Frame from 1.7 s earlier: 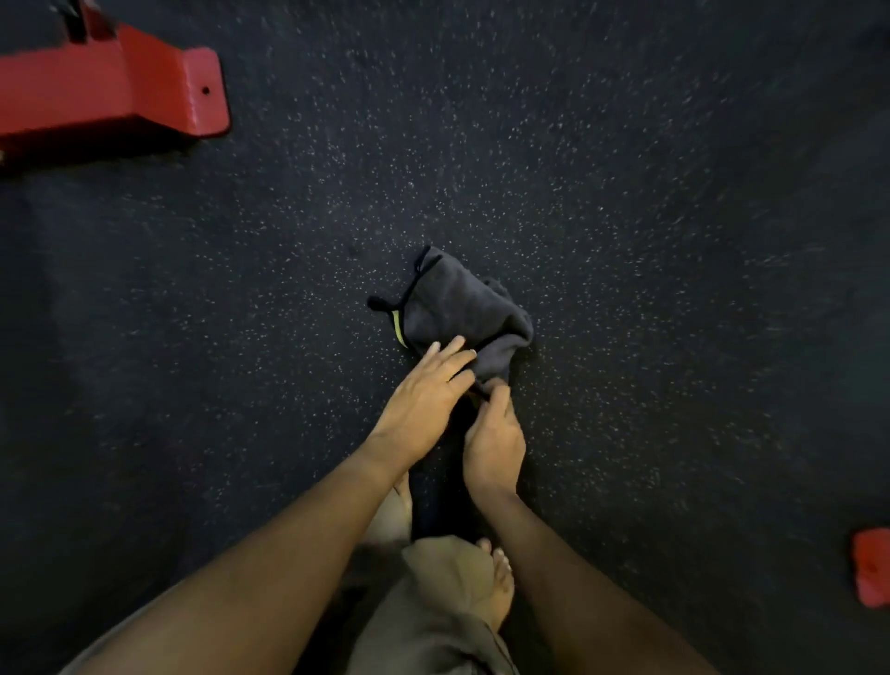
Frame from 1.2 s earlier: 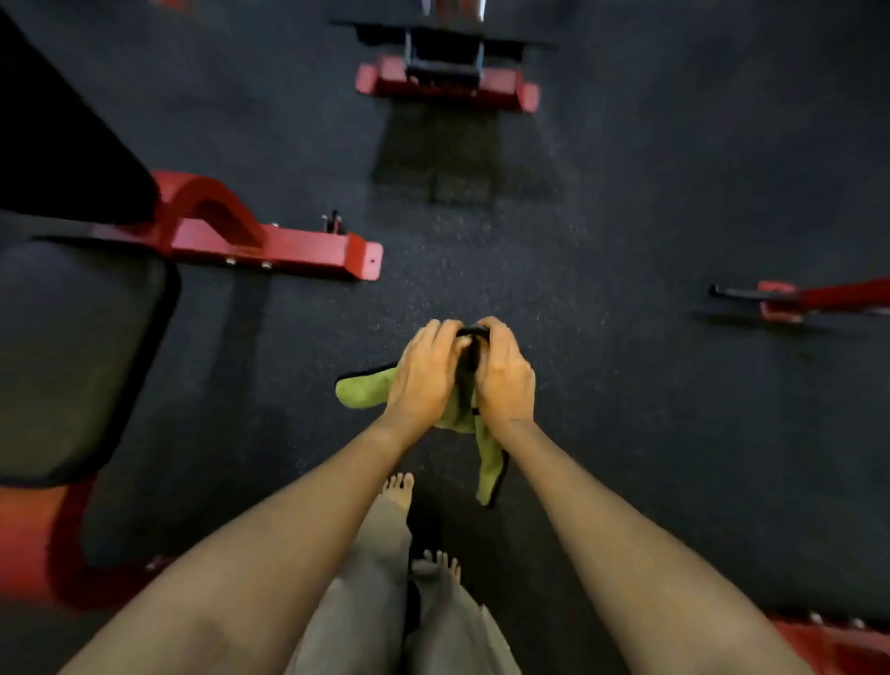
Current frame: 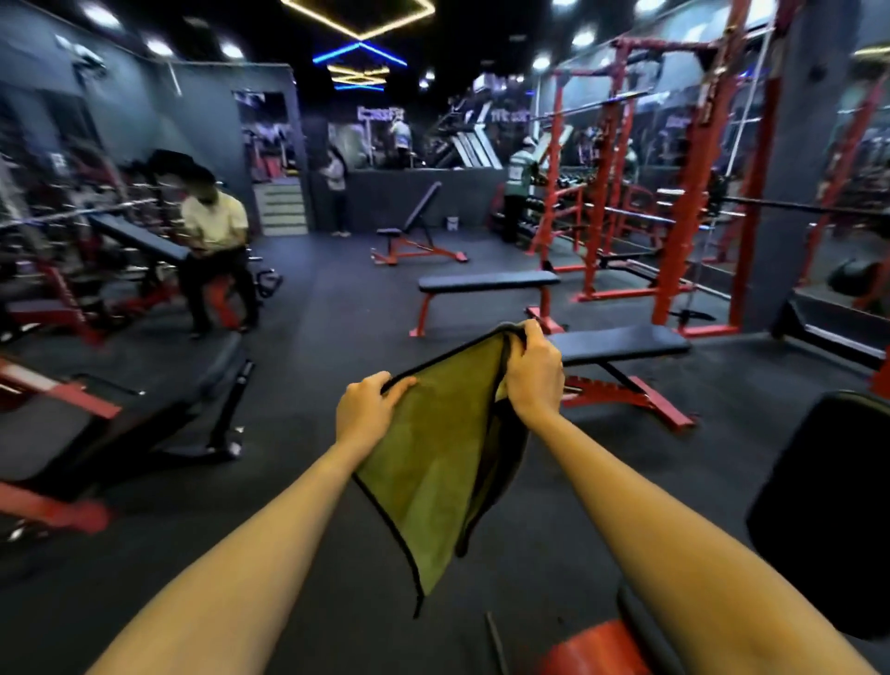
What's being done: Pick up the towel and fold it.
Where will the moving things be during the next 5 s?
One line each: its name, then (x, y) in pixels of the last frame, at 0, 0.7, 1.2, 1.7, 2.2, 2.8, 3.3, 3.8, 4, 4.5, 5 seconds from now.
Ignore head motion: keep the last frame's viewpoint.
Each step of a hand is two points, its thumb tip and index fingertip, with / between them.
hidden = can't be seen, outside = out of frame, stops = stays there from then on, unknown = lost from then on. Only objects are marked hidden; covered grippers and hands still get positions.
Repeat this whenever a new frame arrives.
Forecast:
gray and green towel: (442, 448) (440, 470) (494, 472) (581, 493) (581, 505) (566, 487) (561, 486) (518, 413) (461, 418) (366, 376) (341, 308)
left hand: (412, 374)/(388, 405) (440, 344)/(446, 369) (521, 389)/(529, 379) (546, 402)/(544, 418) (519, 356)/(561, 380) (547, 446)/(534, 451) (542, 450)/(531, 425) (484, 354)/(475, 358) (429, 352)/(417, 351) (340, 328)/(340, 333) (322, 278)/(323, 282)
right hand: (518, 331)/(514, 338) (441, 375)/(428, 379) (530, 398)/(524, 379) (631, 383)/(619, 403) (729, 367)/(653, 383) (618, 453)/(616, 446) (606, 470)/(615, 439) (563, 349)/(570, 357) (485, 353)/(510, 350) (381, 333)/(400, 329) (352, 278)/(365, 278)

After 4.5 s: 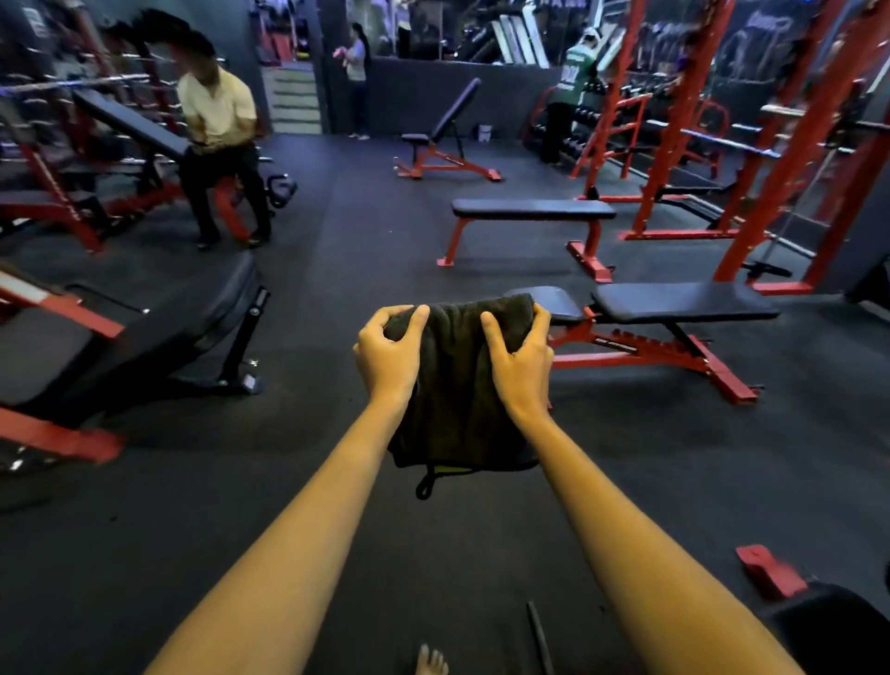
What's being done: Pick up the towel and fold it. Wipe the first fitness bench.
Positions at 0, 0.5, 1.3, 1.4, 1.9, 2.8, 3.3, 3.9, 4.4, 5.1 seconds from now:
gray and green towel: (459, 385) (396, 251) (402, 175) (409, 166) (437, 147) (523, 142) (559, 147) (590, 163) (585, 183) (578, 203)
left hand: (420, 303)/(417, 310) (369, 201)/(369, 208) (392, 146)/(392, 151) (400, 139)/(400, 143) (431, 127)/(431, 130) (522, 127)/(522, 130) (559, 135)/(559, 138) (584, 155)/(583, 157) (574, 181)/(573, 183) (562, 201)/(557, 203)
right hand: (488, 317)/(514, 308) (413, 205)/(430, 205) (416, 150)/(425, 154) (422, 142)/(432, 146) (448, 129)/(456, 132) (535, 129)/(542, 132) (570, 136)/(578, 139) (597, 154)/(602, 157) (581, 176)/(584, 177) (565, 203)/(570, 201)

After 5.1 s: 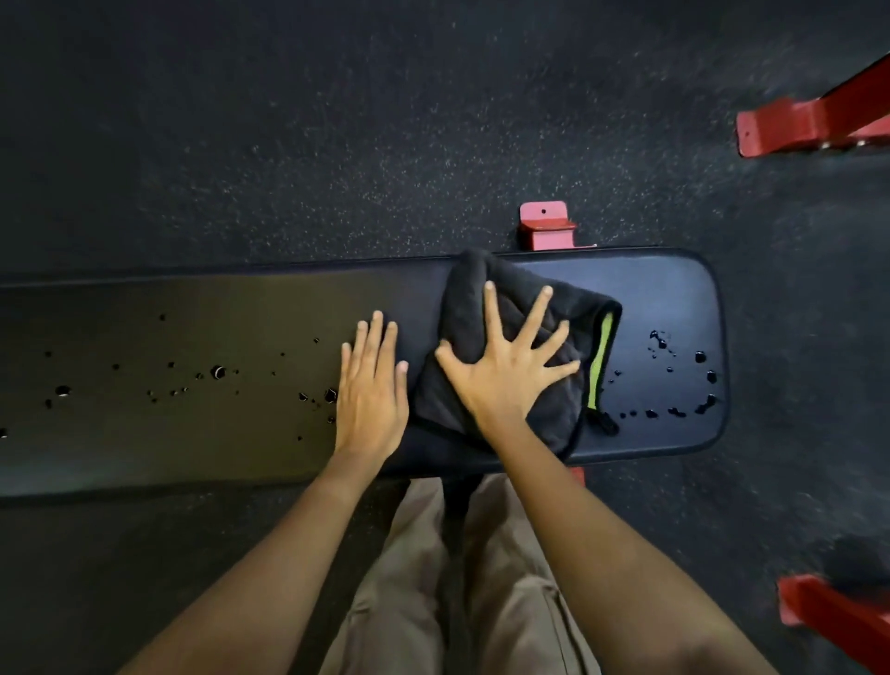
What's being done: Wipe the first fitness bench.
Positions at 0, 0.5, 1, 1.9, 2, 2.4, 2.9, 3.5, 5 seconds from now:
gray and green towel: (517, 358) (544, 377) (578, 399) (693, 300) (705, 347) (693, 305) (664, 320) (576, 347) (379, 382)
left hand: (403, 359)/(389, 324) (424, 372)/(401, 329) (444, 366)/(422, 323) (559, 334)/(533, 291) (560, 335)/(532, 292) (559, 334)/(534, 292) (509, 346)/(478, 309) (436, 339)/(402, 309) (271, 404)/(253, 361)
right hand: (436, 344)/(488, 285) (485, 393)/(492, 337) (527, 425)/(529, 367) (659, 277)/(697, 234) (680, 329)/(721, 292) (653, 276)/(693, 238) (585, 291)/(625, 244) (492, 353)/(507, 286) (328, 411)/(311, 357)

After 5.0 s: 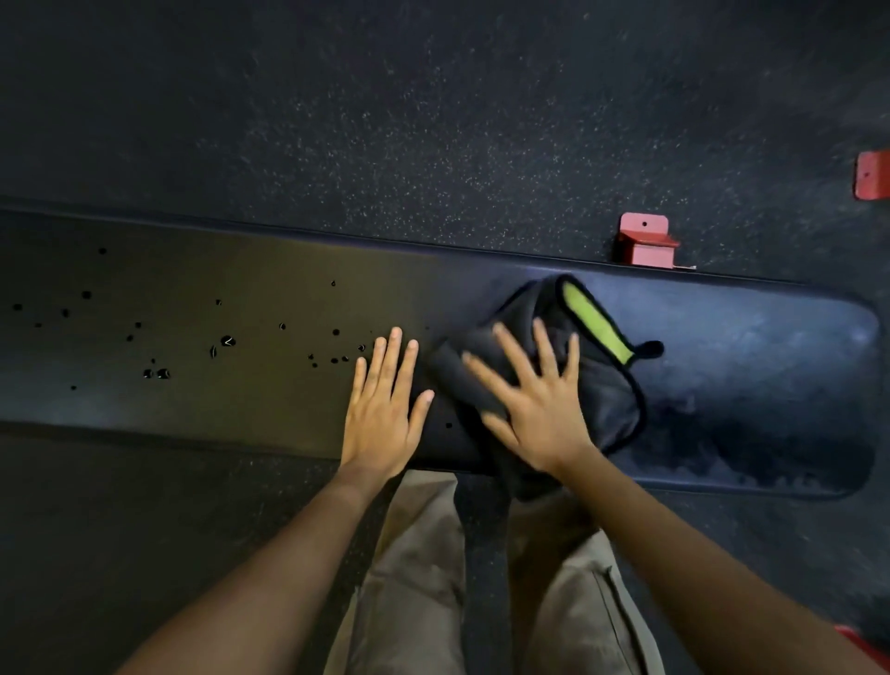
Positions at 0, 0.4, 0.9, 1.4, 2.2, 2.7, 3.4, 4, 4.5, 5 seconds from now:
gray and green towel: (542, 383) (515, 361) (433, 349) (347, 356) (267, 317) (184, 337) (55, 357) outside outside outside
left hand: (426, 387)/(408, 341) (388, 394)/(368, 347) (296, 406)/(265, 364) (220, 404)/(198, 363) (116, 393)/(106, 344) (30, 394)/(28, 349) outside outside outside outside
right hand: (481, 403)/(474, 346) (447, 342)/(468, 288) (364, 359)/(361, 300) (298, 401)/(266, 354) (214, 315)/(224, 258) (126, 319)/(149, 265) (12, 391)/outside outside outside outside

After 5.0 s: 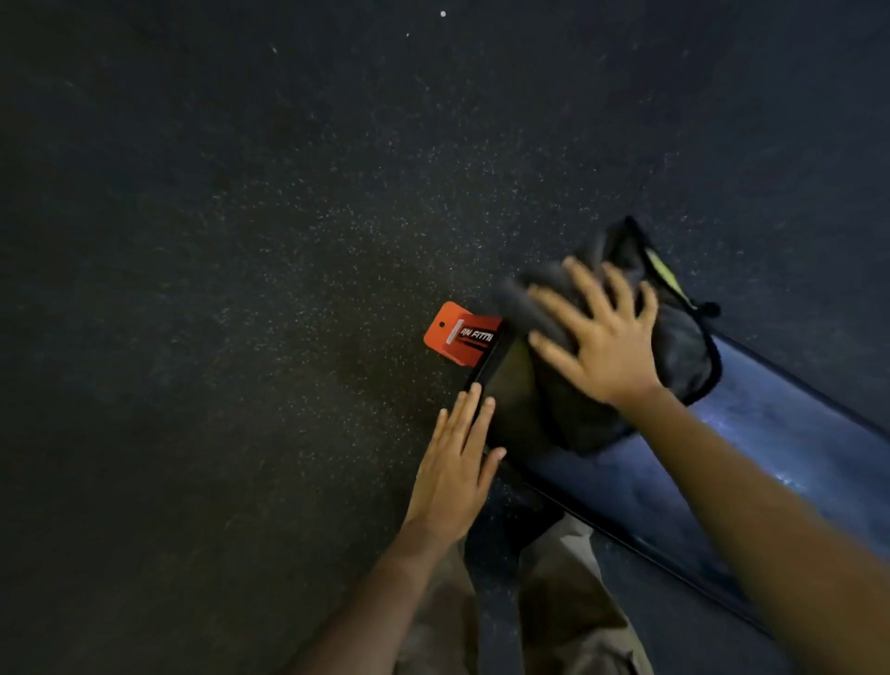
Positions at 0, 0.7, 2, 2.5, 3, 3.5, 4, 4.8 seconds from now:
gray and green towel: (612, 338) (593, 337) outside outside outside outside outside outside
left hand: (500, 446)/(488, 396) (519, 421)/(509, 371) (803, 418)/(783, 372) (813, 418)/(782, 375) outside/(884, 440) outside outside outside
right hand: (535, 326)/(541, 280) (514, 340)/(519, 301) outside/(888, 415) outside outside outside outside outside

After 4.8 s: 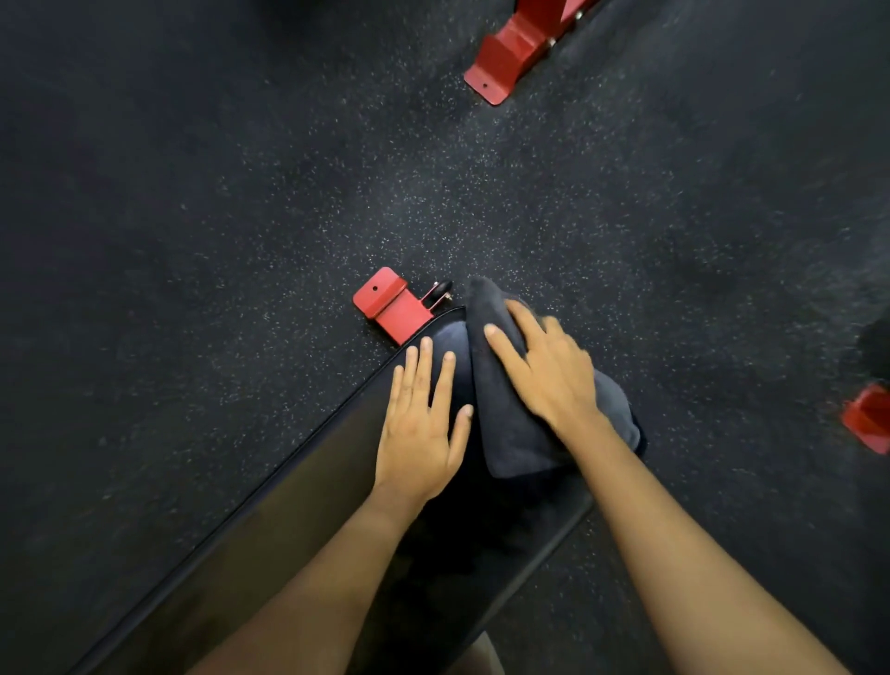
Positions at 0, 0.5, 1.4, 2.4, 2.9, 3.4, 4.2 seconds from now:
gray and green towel: (542, 390) (545, 400) (441, 634) outside outside outside outside
left hand: (463, 401)/(444, 352) (467, 409)/(451, 360) outside/(307, 609) outside outside outside outside
right hand: (490, 329)/(507, 304) (494, 340)/(517, 302) (478, 598)/(542, 595) outside outside outside outside

